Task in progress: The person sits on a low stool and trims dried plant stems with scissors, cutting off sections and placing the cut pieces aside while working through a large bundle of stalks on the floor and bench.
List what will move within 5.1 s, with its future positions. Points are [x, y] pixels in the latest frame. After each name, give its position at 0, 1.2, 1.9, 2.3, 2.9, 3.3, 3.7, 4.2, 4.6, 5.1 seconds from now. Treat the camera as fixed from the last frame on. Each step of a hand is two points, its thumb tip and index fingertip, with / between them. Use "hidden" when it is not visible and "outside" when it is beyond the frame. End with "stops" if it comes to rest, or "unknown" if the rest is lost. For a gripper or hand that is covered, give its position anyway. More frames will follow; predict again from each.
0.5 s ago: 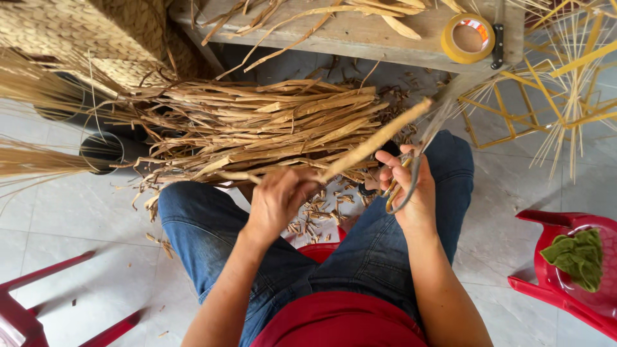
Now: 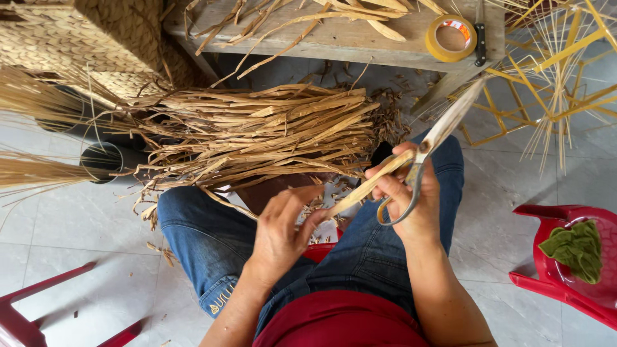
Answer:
large metal scissors: [422, 154] [359, 204] [367, 203] [416, 192] [508, 207] [489, 216] [425, 199] [391, 233] [380, 144] [391, 31]
dried plant stem: [333, 210] [274, 234] [283, 240] [304, 231] [362, 221] [333, 246] [335, 254] [337, 242] [280, 88] [350, 20]
left hand: [325, 211]/[318, 191] [331, 187]/[338, 187] [346, 194]/[349, 196] [374, 229]/[372, 222] [294, 182]/[305, 169] [334, 212]/[347, 201] [343, 226]/[350, 217] [275, 179]/[289, 181] [227, 183]/[234, 168] [298, 185]/[297, 176]
right hand: [384, 179]/[396, 151] [344, 243]/[358, 188] [349, 230]/[358, 202] [380, 213]/[389, 188] [474, 219]/[482, 200] [465, 227]/[479, 193] [420, 230]/[422, 190] [395, 250]/[396, 224] [392, 152]/[392, 124] [359, 25]/outside

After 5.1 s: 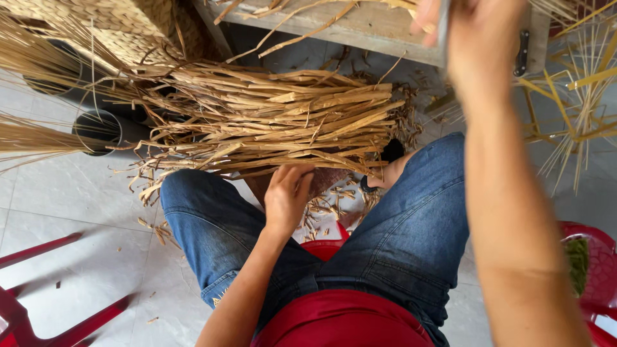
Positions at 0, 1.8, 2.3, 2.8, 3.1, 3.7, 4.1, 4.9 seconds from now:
large metal scissors: [443, 24] [592, 215] [551, 191] [507, 166] [477, 149] [388, 161] [344, 198] [366, 194]
dried plant stem: hidden [438, 179] [429, 236] [421, 283] [338, 231] [339, 185] [321, 165] [340, 172]
left hand: [308, 174]/[308, 165] [305, 161]/[296, 143] [296, 156]/[281, 129] [297, 186]/[281, 162] [339, 332]/[388, 295] [345, 193]/[343, 179] [323, 178]/[321, 170] [346, 181]/[343, 171]
right hand: [410, 12]/outside [609, 203]/outside unknown

